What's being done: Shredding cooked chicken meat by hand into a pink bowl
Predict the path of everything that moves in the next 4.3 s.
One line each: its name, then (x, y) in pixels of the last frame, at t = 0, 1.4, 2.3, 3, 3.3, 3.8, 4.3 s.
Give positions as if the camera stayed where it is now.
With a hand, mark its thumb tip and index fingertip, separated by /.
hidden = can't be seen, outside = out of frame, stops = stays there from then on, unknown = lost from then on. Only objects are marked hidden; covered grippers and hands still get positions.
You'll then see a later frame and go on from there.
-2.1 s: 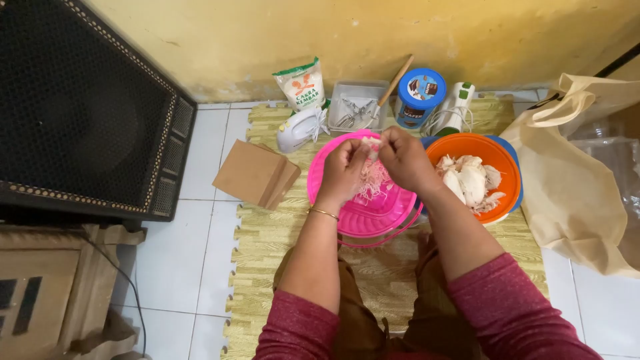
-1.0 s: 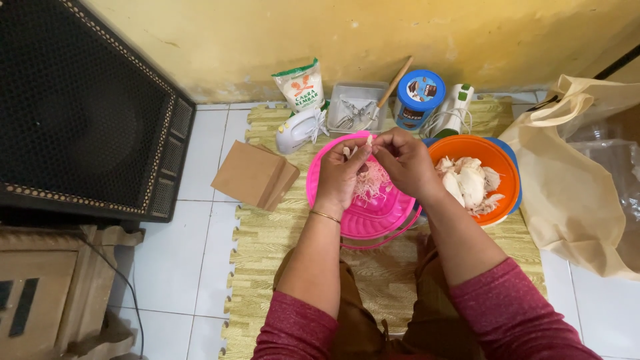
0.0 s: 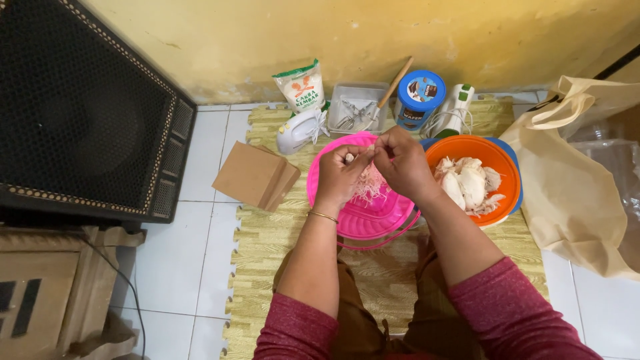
left hand: (376, 155)/(371, 151) (371, 151)/(371, 150) (375, 153)/(372, 152) (355, 147)/(358, 149) (367, 152)/(367, 149) (376, 156)/(373, 155) (358, 148)/(360, 148)
right hand: (377, 150)/(375, 150) (381, 151)/(380, 150) (377, 154)/(373, 147) (409, 135)/(412, 134) (396, 141)/(398, 134) (380, 152)/(376, 147) (417, 127)/(418, 126)

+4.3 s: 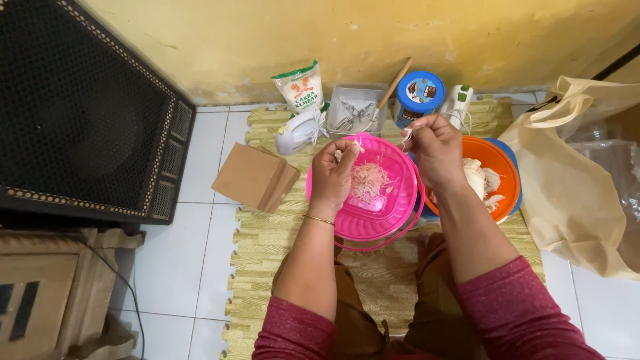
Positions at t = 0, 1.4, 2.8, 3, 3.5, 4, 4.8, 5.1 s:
small piece of cooked chicken: (357, 145) (363, 154) (356, 163) (345, 158) (345, 148) (353, 148) (347, 148) (353, 146)
left hand: (357, 148)/(359, 148) (373, 158)/(371, 154) (375, 163)/(372, 157) (363, 164)/(358, 145) (343, 151)/(345, 134) (353, 151)/(350, 144) (343, 144)/(342, 141) (350, 143)/(349, 139)
right hand: (416, 127)/(417, 126) (378, 157)/(376, 149) (372, 155)/(375, 152) (381, 156)/(379, 147) (374, 170)/(365, 148) (370, 155)/(365, 147) (376, 149)/(377, 140) (376, 143)/(371, 136)

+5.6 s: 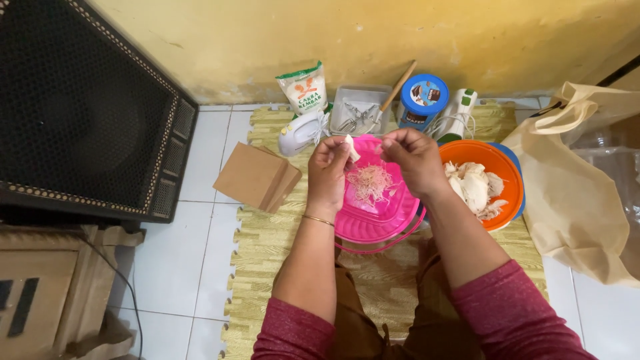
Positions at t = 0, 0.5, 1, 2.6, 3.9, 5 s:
small piece of cooked chicken: (352, 148) (369, 149) (365, 147) (366, 150) (351, 148) (374, 152)
left hand: (348, 145)/(346, 140) (368, 154)/(365, 147) (368, 154)/(367, 151) (371, 156)/(369, 152) (347, 146)/(346, 141) (376, 157)/(372, 152)
right hand: (384, 142)/(384, 139) (374, 156)/(372, 147) (374, 151)/(369, 153) (384, 153)/(382, 153) (405, 138)/(408, 139) (378, 157)/(377, 156)

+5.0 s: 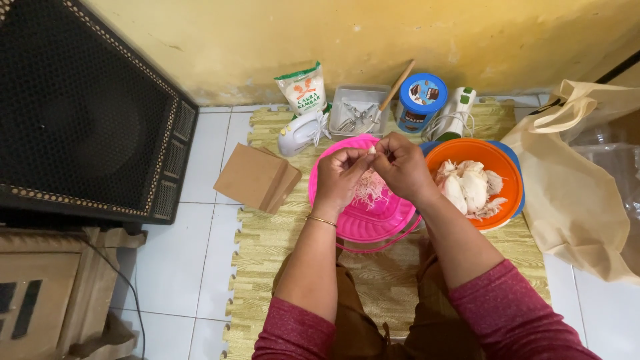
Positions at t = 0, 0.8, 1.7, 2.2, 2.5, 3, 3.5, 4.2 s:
small piece of cooked chicken: (372, 151) (364, 151) (362, 150) (348, 147) (352, 149) (359, 152) (367, 151) (357, 151)
left hand: (374, 156)/(370, 152) (363, 151)/(361, 146) (361, 150)/(357, 144) (343, 145)/(340, 140) (348, 148)/(345, 143) (356, 151)/(353, 145) (363, 155)/(361, 149) (356, 151)/(353, 145)
right hand: (376, 156)/(376, 155) (387, 152)/(382, 148) (389, 149)/(384, 149) (379, 166)/(375, 159) (373, 167)/(369, 154) (376, 164)/(374, 161) (377, 161)/(375, 159) (387, 146)/(384, 146)

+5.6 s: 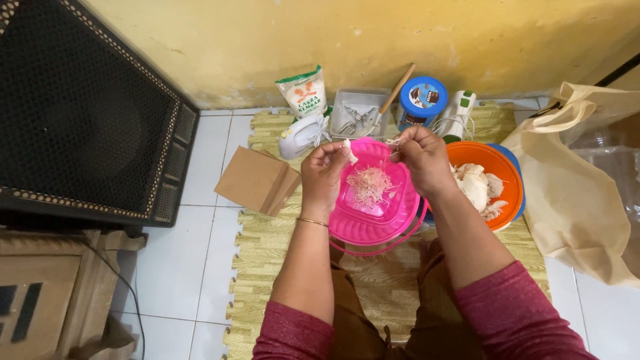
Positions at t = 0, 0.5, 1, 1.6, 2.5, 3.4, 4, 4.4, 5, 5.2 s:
small piece of cooked chicken: (350, 151) (363, 150) (370, 152) (363, 155) (358, 152) (370, 152) (349, 150) (365, 151) (369, 150) (355, 152)
left hand: (347, 151)/(345, 145) (365, 156)/(361, 148) (371, 159)/(368, 153) (361, 155)/(361, 149) (354, 152)/(353, 146) (373, 159)/(370, 156) (347, 149)/(345, 146) (365, 156)/(363, 149) (368, 158)/(366, 153) (352, 153)/(349, 149)
right hand: (400, 142)/(398, 142) (379, 159)/(372, 153) (373, 160)/(373, 159) (382, 156)/(377, 152) (389, 149)/(384, 149) (376, 160)/(374, 156) (400, 144)/(399, 143) (378, 161)/(372, 158) (377, 160)/(375, 158) (390, 150)/(387, 150)

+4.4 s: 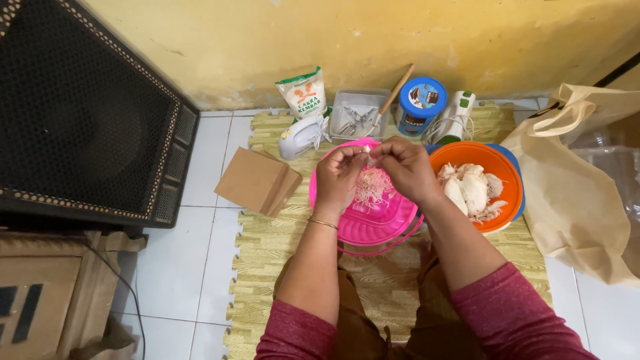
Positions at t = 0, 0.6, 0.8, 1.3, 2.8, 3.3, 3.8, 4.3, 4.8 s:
small piece of cooked chicken: (366, 150) (370, 150) (357, 152) (333, 145) (369, 152) (370, 149) (368, 151) (372, 151) (350, 149)
left hand: (366, 155)/(364, 148) (370, 157)/(368, 152) (353, 152)/(350, 148) (329, 145)/(327, 143) (370, 157)/(367, 148) (370, 155)/(370, 154) (367, 155)/(367, 151) (370, 158)/(371, 156) (345, 148)/(347, 149)
right hand: (379, 161)/(373, 158) (378, 159)/(376, 158) (392, 149)/(389, 150) (386, 155)/(383, 152) (375, 160)/(370, 156) (375, 157)/(374, 156) (380, 156)/(375, 151) (376, 157)/(374, 157) (405, 138)/(406, 140)

